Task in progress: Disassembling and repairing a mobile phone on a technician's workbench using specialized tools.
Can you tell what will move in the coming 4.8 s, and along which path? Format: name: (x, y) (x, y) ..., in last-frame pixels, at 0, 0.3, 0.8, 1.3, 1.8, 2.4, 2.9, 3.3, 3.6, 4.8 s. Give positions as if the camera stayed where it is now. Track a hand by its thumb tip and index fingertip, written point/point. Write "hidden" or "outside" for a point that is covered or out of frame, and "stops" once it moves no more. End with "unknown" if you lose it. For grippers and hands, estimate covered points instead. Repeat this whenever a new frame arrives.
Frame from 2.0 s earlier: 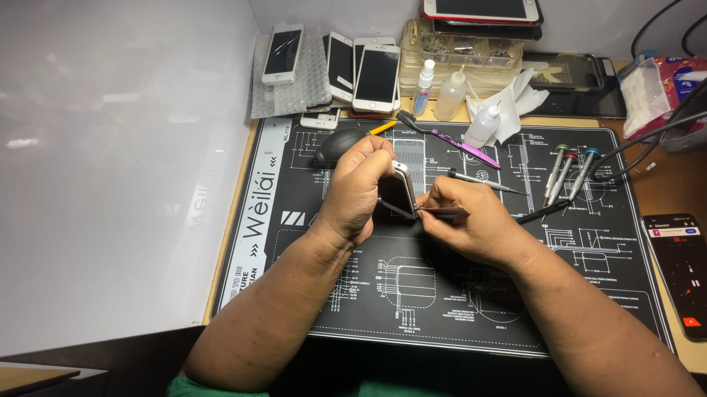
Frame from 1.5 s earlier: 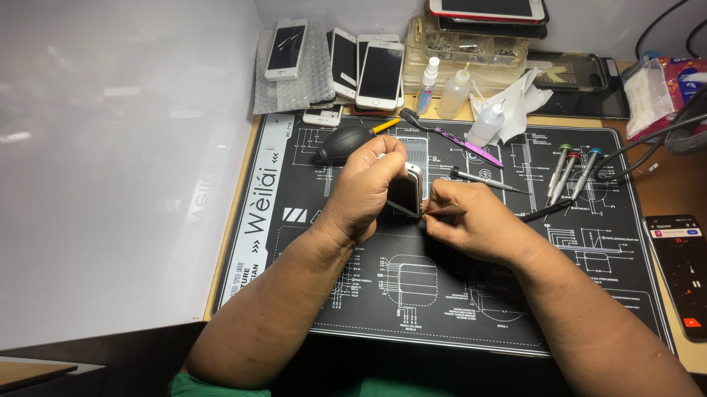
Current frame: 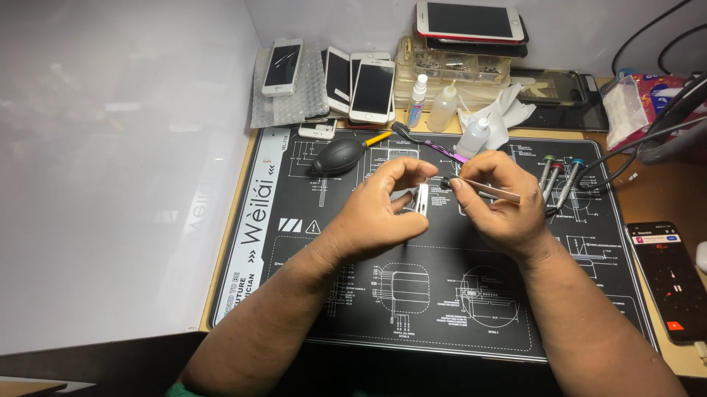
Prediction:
white phone body: (420, 201) (423, 203) (436, 235) (430, 222) (430, 244) (431, 247) (431, 249) (440, 252) (427, 242) (421, 233)
white phone screen assembly: (418, 201) (421, 202) (436, 232) (430, 222) (432, 242) (433, 244) (433, 247) (442, 250) (429, 240) (423, 231)
flat metal pry tool: (488, 190) (487, 194) (481, 199) (499, 184) (506, 229) (495, 263) (491, 262) (475, 277) (480, 287) (470, 294)
left hand: (418, 222)/(433, 173) (409, 217)/(435, 184) (429, 233)/(442, 219) (425, 199)/(443, 206) (413, 235)/(429, 240) (414, 237)/(428, 242) (417, 240)/(429, 243) (429, 246)/(437, 246) (427, 250)/(428, 226) (430, 246)/(426, 225)
right hand: (457, 179)/(467, 186) (451, 193)/(455, 190) (452, 218)/(456, 217) (458, 194)/(461, 189) (470, 246)/(465, 238) (462, 269)/(458, 259) (458, 269)/(454, 259) (461, 272)/(457, 270) (450, 268)/(453, 260) (443, 269)/(448, 262)

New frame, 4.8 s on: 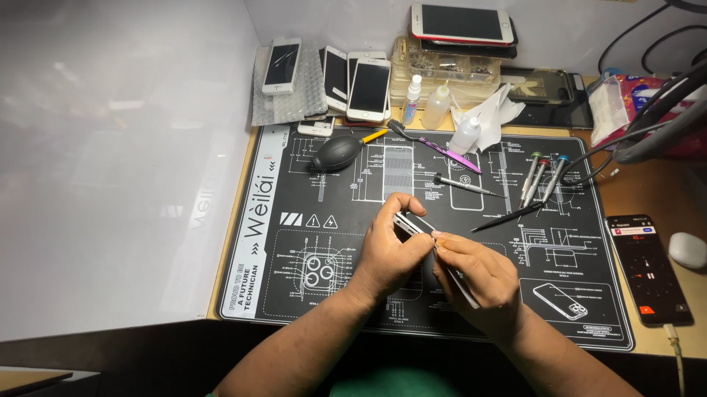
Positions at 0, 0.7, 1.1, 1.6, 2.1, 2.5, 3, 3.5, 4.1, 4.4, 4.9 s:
white phone body: (414, 226) (415, 224) (416, 225) (415, 223) (417, 223) (417, 223) (417, 224) (415, 224) (415, 251) (417, 178) (404, 159)
white phone screen assembly: (416, 224) (419, 221) (420, 223) (418, 221) (420, 221) (420, 221) (421, 222) (419, 222) (415, 251) (417, 178) (404, 159)
flat metal pry tool: (458, 281) (470, 261) (467, 254) (457, 261) (471, 242) (471, 241) (469, 243) (460, 247) (465, 248) (478, 184) (460, 175)
left hand: (423, 238)/(419, 218) (425, 235)/(420, 215) (427, 239)/(419, 215) (427, 237)/(419, 213) (430, 237)/(419, 214) (428, 235)/(417, 209) (430, 233)/(419, 206) (427, 234)/(415, 202) (417, 246)/(421, 229) (382, 152)/(432, 146) (379, 132)/(432, 136)
right hand: (434, 259)/(438, 253) (442, 253)/(443, 245) (438, 246)/(442, 246) (436, 244)/(440, 247) (448, 238)/(447, 237) (447, 240)/(449, 238) (442, 240)/(442, 236) (441, 241)/(442, 241) (440, 249)/(443, 246) (489, 202)/(486, 202) (475, 185)/(466, 170)

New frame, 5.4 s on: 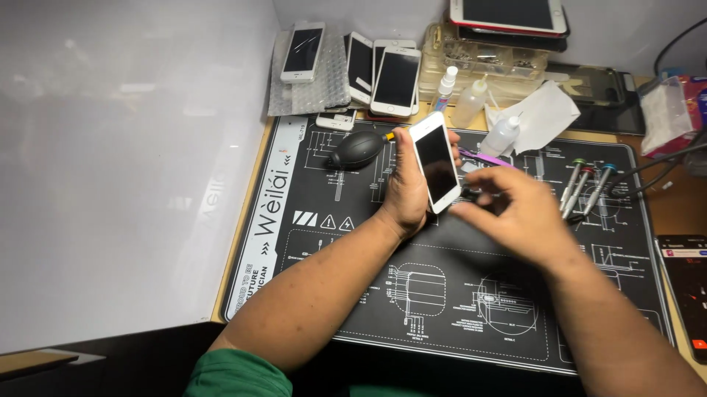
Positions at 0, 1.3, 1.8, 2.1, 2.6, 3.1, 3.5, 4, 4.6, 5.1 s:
white phone body: (435, 162) (440, 162) (451, 166) (466, 183) (439, 230) (440, 225) (447, 235) (439, 228) stops
white phone screen assembly: (435, 162) (442, 160) (452, 164) (466, 183) (439, 229) (440, 224) (440, 209) (415, 178) stops
left hand: (394, 132)/(459, 140) (392, 132)/(452, 128) (414, 136)/(449, 118) (455, 180)/(444, 146) (413, 260)/(419, 191) (411, 240)/(416, 191) (414, 224)/(424, 183) (403, 211)/(414, 181) (409, 231)/(410, 186) (404, 236)/(410, 190)
right hand: (455, 210)/(466, 180) (453, 199)/(465, 166) (452, 204)/(474, 164) (476, 216)/(490, 177) (450, 265)/(463, 223) (456, 255)/(462, 207) (469, 207)/(467, 172) (462, 207)/(458, 195) (463, 209)/(463, 203) (464, 210)/(462, 205)

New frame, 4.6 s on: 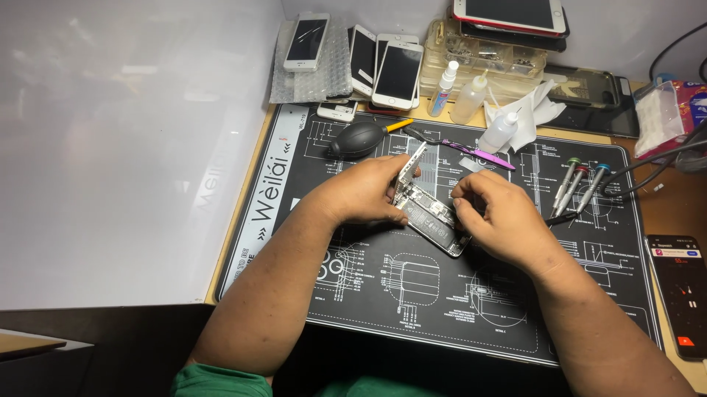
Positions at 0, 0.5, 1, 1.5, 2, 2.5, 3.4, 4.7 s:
white phone body: (431, 221) (431, 220) (431, 219) (433, 220) (445, 217) (444, 219) stops
white phone screen assembly: (409, 171) (410, 174) (402, 184) (401, 190) (412, 203) (428, 215) (431, 208) (431, 202)
left hand: (404, 222)/(407, 178) (399, 227)/(407, 182) (401, 227)/(408, 178) (398, 225)/(412, 176) (409, 224)/(426, 179) (413, 240)/(437, 188) (418, 231)/(432, 186) (423, 234)/(435, 191)
right hand: (459, 202)/(459, 197) (459, 203)/(458, 199) (454, 214)/(453, 208) (457, 213)/(455, 209) (470, 213)/(467, 207) (445, 205)/(446, 201) (439, 206)/(438, 202) (444, 204)/(448, 202)

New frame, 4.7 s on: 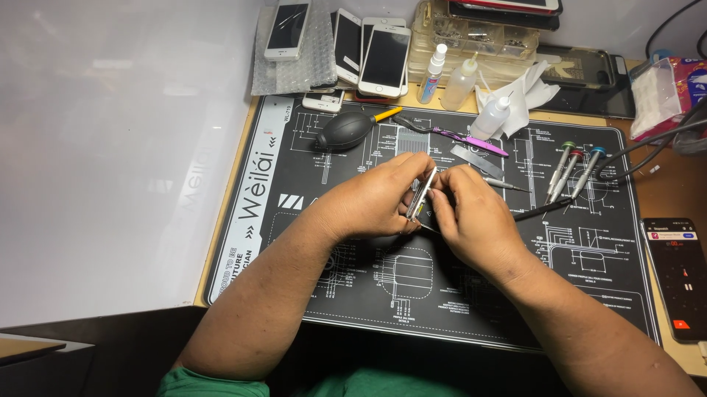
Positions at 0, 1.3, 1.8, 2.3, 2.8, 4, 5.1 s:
white phone screen assembly: (421, 194) (413, 193) (403, 188) (395, 181) (355, 150) (339, 121) (377, 140)
black rubber air blower with yellow nozzle: (345, 131) (345, 131) (345, 131) (345, 131) (345, 131) (330, 97) (351, 112)
left hand: (413, 227)/(425, 183) (413, 229)/(425, 176) (411, 235)/(421, 178) (407, 238)/(411, 182) (364, 192)/(362, 197) (326, 124)/(332, 114) (367, 138)/(375, 136)
right hand: (435, 195)/(439, 193) (431, 202)/(434, 193) (440, 186)/(440, 182) (431, 208)/(430, 197) (432, 213)/(433, 197) (436, 214)/(436, 198) (483, 183)/(483, 175)

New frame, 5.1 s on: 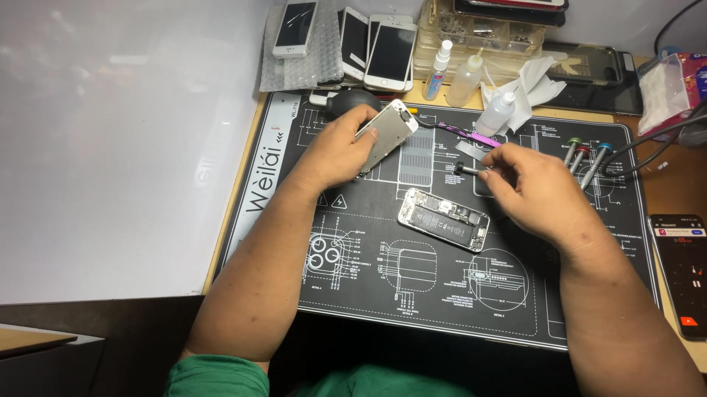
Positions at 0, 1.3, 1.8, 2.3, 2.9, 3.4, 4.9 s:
white phone screen assembly: (382, 135) (371, 158) (385, 154) (387, 151) (384, 148) (363, 154) (363, 154)
silver screwdriver with black cap: (484, 174) (488, 165) (495, 150) (498, 156) stops
silver screwdriver with red cap: (577, 162) (577, 162) (577, 162) (577, 162) (577, 162) (559, 172) (520, 130)
left hand: (372, 132)/(380, 131) (374, 125)/(380, 112) (388, 147)/(403, 123) (398, 151)/(413, 130) (399, 144)/(414, 131) (426, 204)/(435, 169) (425, 238)/(430, 193)
right hand: (487, 177)/(487, 170) (498, 173)/(500, 169) (508, 158)/(514, 150) (562, 146)/(561, 147) (590, 159)/(572, 156) (583, 155)/(588, 166) (556, 136)/(556, 151)

